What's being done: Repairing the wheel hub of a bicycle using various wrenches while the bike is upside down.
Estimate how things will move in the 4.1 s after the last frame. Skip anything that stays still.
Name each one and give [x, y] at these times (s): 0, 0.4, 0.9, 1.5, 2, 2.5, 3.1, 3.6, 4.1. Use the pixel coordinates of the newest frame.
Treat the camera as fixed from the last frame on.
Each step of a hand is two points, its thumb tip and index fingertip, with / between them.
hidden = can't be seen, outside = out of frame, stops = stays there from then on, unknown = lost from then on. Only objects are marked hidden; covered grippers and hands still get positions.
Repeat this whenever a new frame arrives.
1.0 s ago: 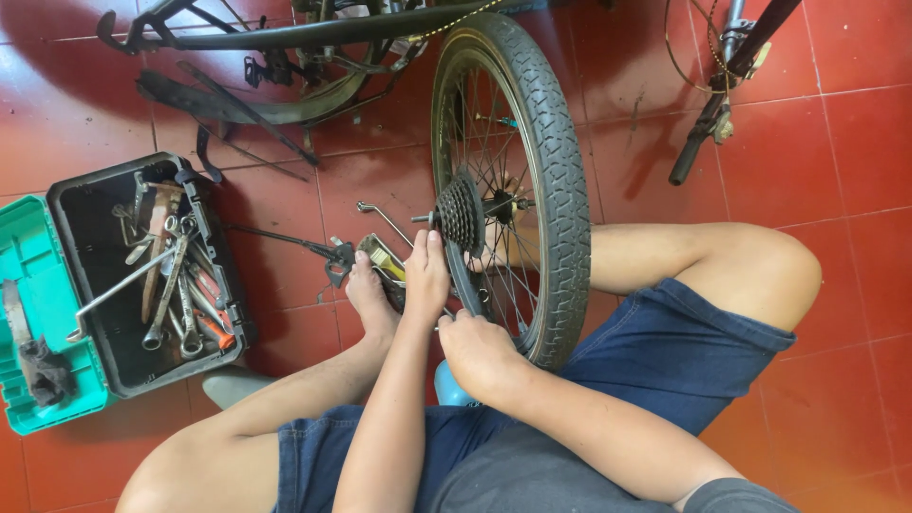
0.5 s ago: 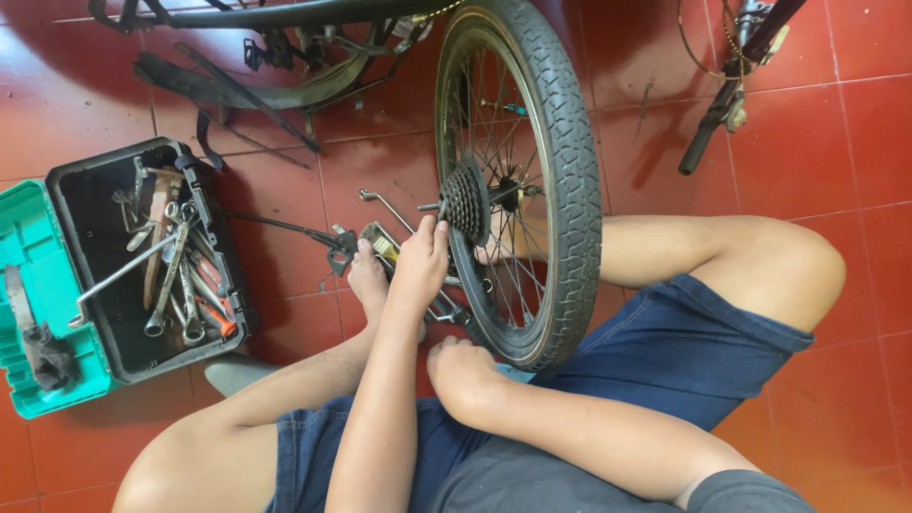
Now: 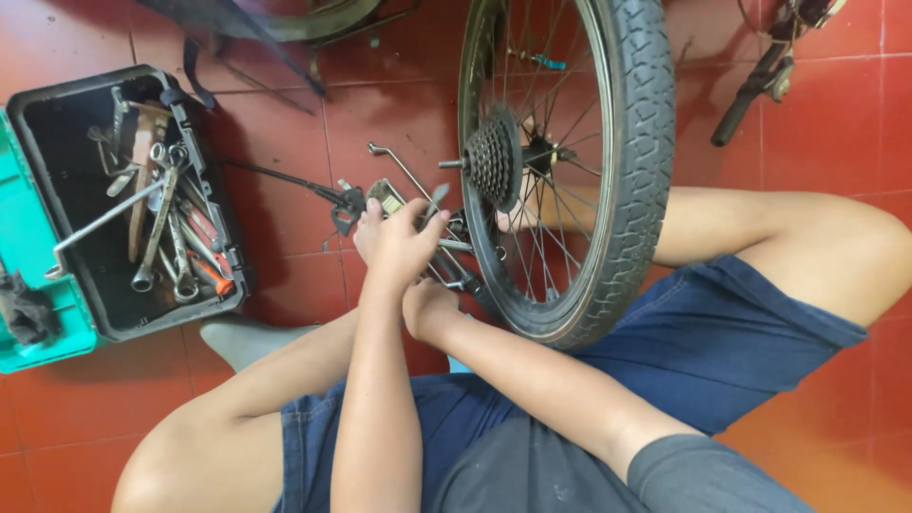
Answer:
bicycle wheel with sprockets: [563, 160] [563, 160] [563, 160] [563, 160] [563, 160] [563, 160] [563, 160] [524, 156] [537, 153]
long silver offset ring wrench: [409, 177] [409, 177] [409, 177] [412, 179] [338, 150] [376, 135] [876, 107] [746, 161] [662, 179]
dark open-end wrench: [429, 208] [374, 229] [381, 232] [385, 218] [324, 201] [333, 217] [490, 146] [449, 164] [464, 157]
left hand: [448, 213]/[438, 211] [388, 225]/[366, 211] [389, 227]/[396, 227] [398, 219]/[403, 211] [332, 198]/[337, 190] [348, 193]/[366, 166] [510, 144]/[513, 152] [470, 147]/[463, 173] [478, 141]/[479, 161]
right hand: [412, 299]/[413, 283] [428, 261]/[432, 242] [433, 237]/[429, 229] [434, 217]/[438, 203] [366, 192]/[366, 182] [403, 255]/[414, 232] [814, 127]/[790, 116] [751, 218]/[687, 178] [660, 173]/[639, 176]

